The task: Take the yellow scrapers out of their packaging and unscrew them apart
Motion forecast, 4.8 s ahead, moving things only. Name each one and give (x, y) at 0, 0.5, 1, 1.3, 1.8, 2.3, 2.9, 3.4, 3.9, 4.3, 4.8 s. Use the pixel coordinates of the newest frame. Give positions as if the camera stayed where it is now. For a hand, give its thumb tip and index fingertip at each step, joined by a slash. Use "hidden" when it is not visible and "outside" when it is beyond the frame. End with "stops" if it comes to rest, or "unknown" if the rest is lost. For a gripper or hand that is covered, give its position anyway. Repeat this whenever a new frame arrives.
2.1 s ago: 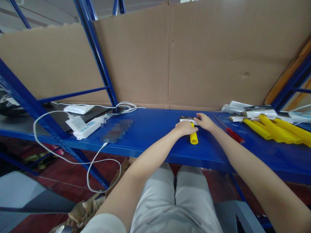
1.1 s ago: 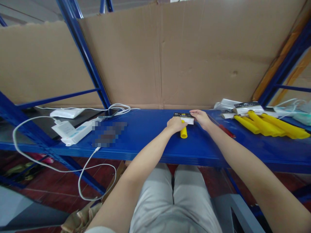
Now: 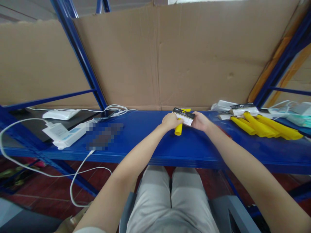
yellow scraper: (181, 122) (183, 122) (182, 120) (185, 118) (188, 114) (188, 114) (187, 116) (192, 114) (192, 113) (198, 116) (190, 122)
black and white packaging card: (184, 116) (186, 118) (185, 117) (185, 118) (184, 119) (185, 120) (187, 122) (190, 120) (189, 119) (174, 115) (155, 120)
left hand: (183, 119)/(177, 123) (185, 121)/(178, 127) (179, 112)/(176, 113) (178, 114)/(179, 117) (179, 117)/(179, 120) (179, 117)/(179, 120) (181, 118)/(181, 121) (185, 121)/(185, 120) (185, 122)/(184, 120) (168, 110)/(170, 113) (157, 114)/(155, 114)
right hand: (189, 113)/(183, 114) (184, 115)/(183, 117) (184, 114)/(182, 116) (187, 111)/(185, 113) (191, 109)/(190, 110) (191, 109)/(187, 110) (189, 110)/(183, 113) (191, 108)/(186, 111) (192, 108)/(188, 110) (198, 109)/(194, 109) (184, 117)/(183, 116)

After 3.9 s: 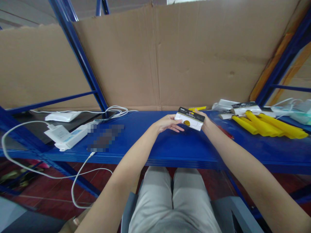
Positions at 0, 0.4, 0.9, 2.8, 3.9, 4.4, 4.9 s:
yellow scraper: (193, 113) (199, 116) (190, 122) hidden (171, 128) stops
black and white packaging card: (190, 119) (174, 115) (156, 120) (186, 115) (196, 112) stops
left hand: (185, 122)/(185, 120) (169, 111)/(170, 113) (157, 115)/(155, 115) unknown
right hand: (192, 108)/(189, 110) (199, 109)/(194, 108) (185, 117)/(183, 116) (191, 117)/(188, 115) (202, 115)/(200, 112) (211, 111)/(209, 112) unknown

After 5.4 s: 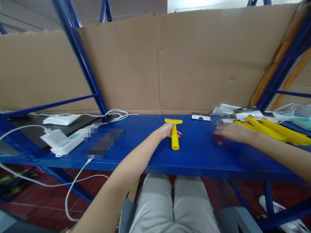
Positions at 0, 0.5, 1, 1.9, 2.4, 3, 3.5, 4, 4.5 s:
yellow scraper: (174, 133) (173, 133) (174, 134) (170, 132) stops
red-handled screwdriver: (219, 134) (216, 127) (206, 116) (198, 120) (197, 122) (196, 122) (197, 122) (207, 112) (212, 110)
right hand: (221, 132)/(217, 137) (221, 127)/(216, 130) (209, 117)/(201, 114) (199, 123)/(192, 119) (199, 125)/(191, 120) (199, 125)/(191, 120) (198, 125)/(191, 120) (200, 110)/(202, 113) (206, 106)/(208, 110)

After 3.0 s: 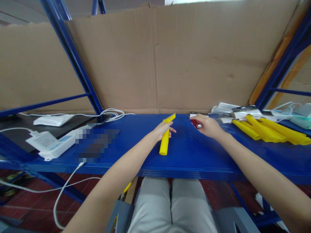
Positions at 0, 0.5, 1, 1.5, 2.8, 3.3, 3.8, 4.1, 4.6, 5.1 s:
red-handled screwdriver: (194, 122) (195, 122) (205, 112) (210, 110) (209, 110) stops
right hand: (197, 125)/(189, 120) (196, 125)/(188, 120) (198, 110)/(200, 112) (204, 106)/(207, 110) (203, 106)/(206, 110) (204, 106)/(206, 110) (204, 108)/(204, 109) stops

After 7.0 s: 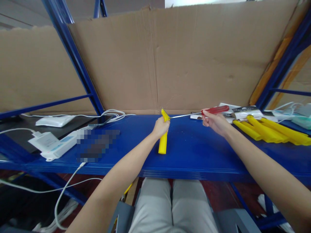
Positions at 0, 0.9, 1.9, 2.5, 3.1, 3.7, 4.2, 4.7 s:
red-handled screwdriver: (205, 113) (202, 116) (199, 121) (198, 126) (202, 118) (200, 118) (198, 121) (198, 121)
right hand: (201, 111)/(203, 112) (205, 110)/(209, 115) (204, 116)/(208, 120) (202, 126)/(202, 127) (207, 115)/(215, 121) (204, 122)/(205, 119) (202, 123)/(201, 122) (201, 123)/(201, 123)

